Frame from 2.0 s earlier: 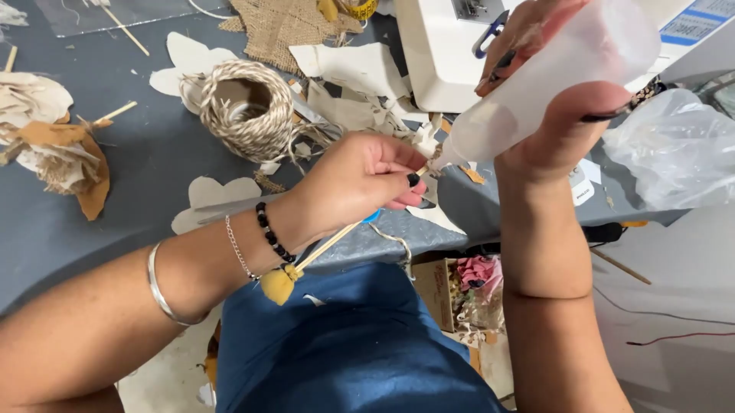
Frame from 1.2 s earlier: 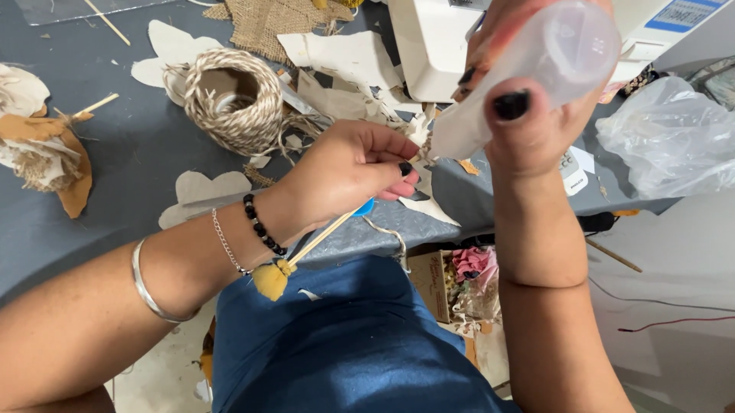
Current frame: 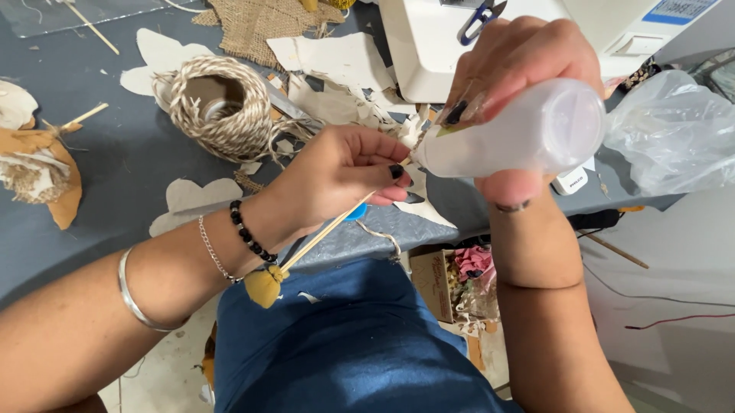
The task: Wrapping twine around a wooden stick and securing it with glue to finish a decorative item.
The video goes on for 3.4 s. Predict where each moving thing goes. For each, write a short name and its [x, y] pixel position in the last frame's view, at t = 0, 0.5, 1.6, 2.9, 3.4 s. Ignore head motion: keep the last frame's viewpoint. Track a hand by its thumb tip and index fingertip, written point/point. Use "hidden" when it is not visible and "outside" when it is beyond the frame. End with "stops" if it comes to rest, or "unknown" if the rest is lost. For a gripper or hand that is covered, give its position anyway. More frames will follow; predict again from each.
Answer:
wooden stick with twine-wrapped fabric bud: [349, 212] [351, 209] [357, 196] [369, 183] [516, 256]
translucent plastic glue bottle: [511, 135] [583, 73] [500, 157] [713, 146] [592, 142]
pointed cream fabric scrap: [424, 211] [424, 211] [424, 211] [563, 170] [496, 195]
left hand: [402, 174]/[410, 163] [397, 168]/[410, 152] [391, 157]/[405, 139] [406, 160]/[413, 137] [498, 254]/[530, 250]
right hand: [511, 208]/[494, 97] [719, 52]/[603, 12] [478, 173]/[485, 139] [674, 180]/[661, 127] [566, 162]/[550, 130]

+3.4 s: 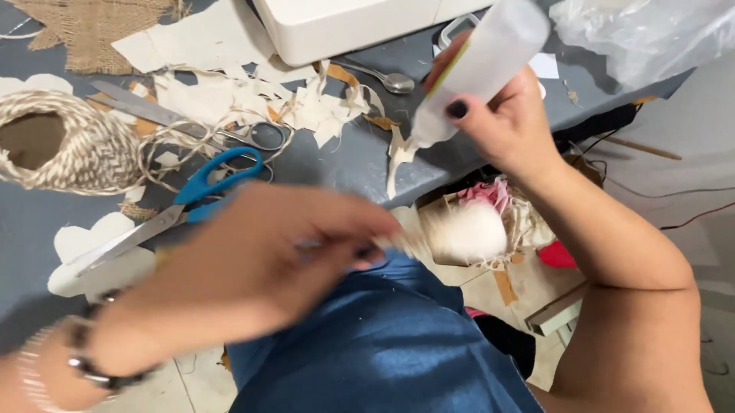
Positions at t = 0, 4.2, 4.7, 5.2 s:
wooden stick with twine-wrapped fabric bud: [385, 243] [175, 309] [182, 309] [202, 272]
translucent plastic glue bottle: [480, 69] hidden hidden [465, 107]
pointed cream fabric scrap: [399, 158] hidden hidden [400, 140]
left hand: [361, 248]/[403, 232] [167, 328]/[162, 301] [178, 323]/[173, 300] [194, 294]/[195, 262]

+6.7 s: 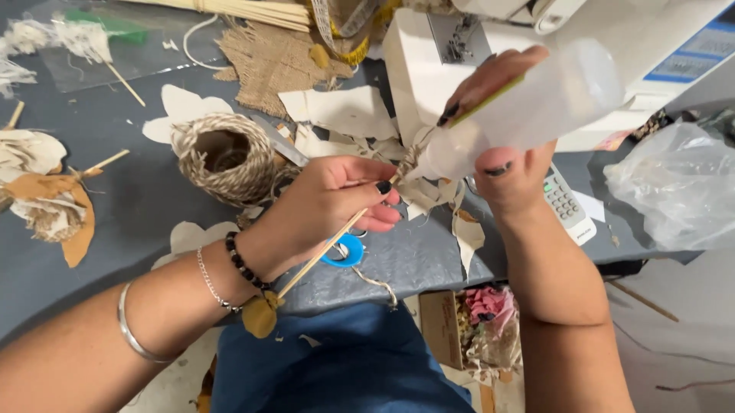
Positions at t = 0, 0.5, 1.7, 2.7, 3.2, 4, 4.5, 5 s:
translucent plastic glue bottle: [523, 112] [502, 103] [507, 118] [531, 130] [522, 128] [557, 127] [530, 131] [525, 126]
left hand: [385, 188]/[399, 177] [387, 195]/[400, 181] [387, 196]/[398, 184] [383, 202]/[400, 182] [386, 203]/[401, 184] [378, 188]/[392, 165] [376, 194]/[397, 174] [378, 196]/[397, 178]
right hand: [498, 159]/[475, 90] [460, 155]/[455, 100] [459, 168]/[450, 109] [474, 189]/[460, 117] [472, 171]/[460, 113] [520, 139]/[535, 114] [503, 139]/[574, 84] [499, 143]/[571, 75]

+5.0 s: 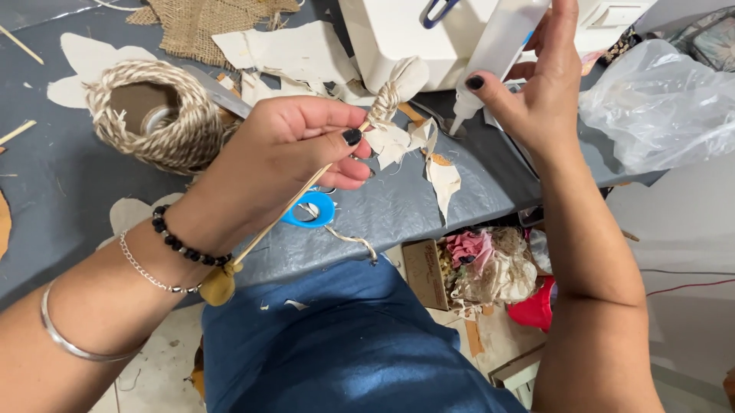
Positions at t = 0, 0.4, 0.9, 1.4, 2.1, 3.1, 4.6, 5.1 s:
translucent plastic glue bottle: [502, 48] [497, 47] [513, 49] [507, 60] [487, 58] [484, 60] [467, 64] [498, 53]
right hand: [475, 72]/outside [493, 71]/outside [507, 62]/[558, 6] [501, 70]/[546, 10] [484, 83]/[538, 3] [475, 80]/[532, 4] [464, 95]/[528, 10] [491, 82]/[578, 14]

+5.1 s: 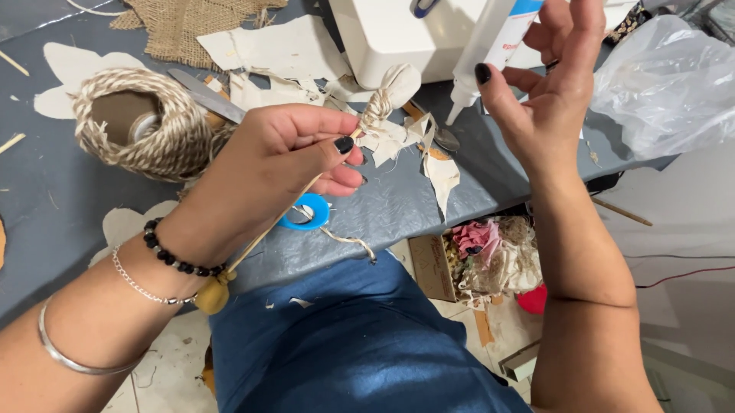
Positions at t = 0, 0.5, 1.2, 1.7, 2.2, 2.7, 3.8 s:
wooden stick with twine-wrapped fabric bud: [310, 184] [310, 185] [313, 184] [306, 200] [334, 128] [287, 122] [276, 141]
left hand: [339, 151]/[359, 126] [338, 150]/[359, 129] [341, 153]/[362, 130] [347, 155]/[365, 131] [365, 95]/[375, 82] [304, 86]/[326, 63] [305, 95]/[326, 76]
right hand: [488, 71]/outside [474, 81]/[546, 7] [468, 83]/outside [464, 89]/outside unknown

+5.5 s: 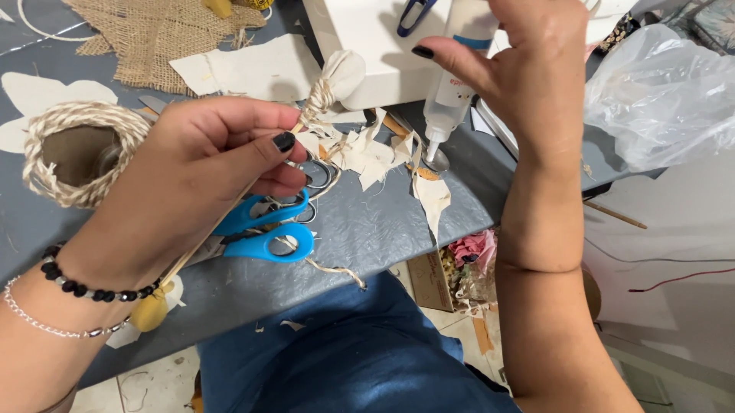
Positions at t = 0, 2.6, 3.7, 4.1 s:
wooden stick with twine-wrapped fabric bud: [249, 186] [254, 187] [247, 194] [260, 214]
left hand: [280, 142]/[300, 124] [284, 145]/[302, 124] [282, 153]/[305, 123] [292, 161]/[327, 140]
right hand: [412, 42]/[482, 22] [446, 32]/outside [423, 65]/[470, 4] [309, 149]/[324, 121]

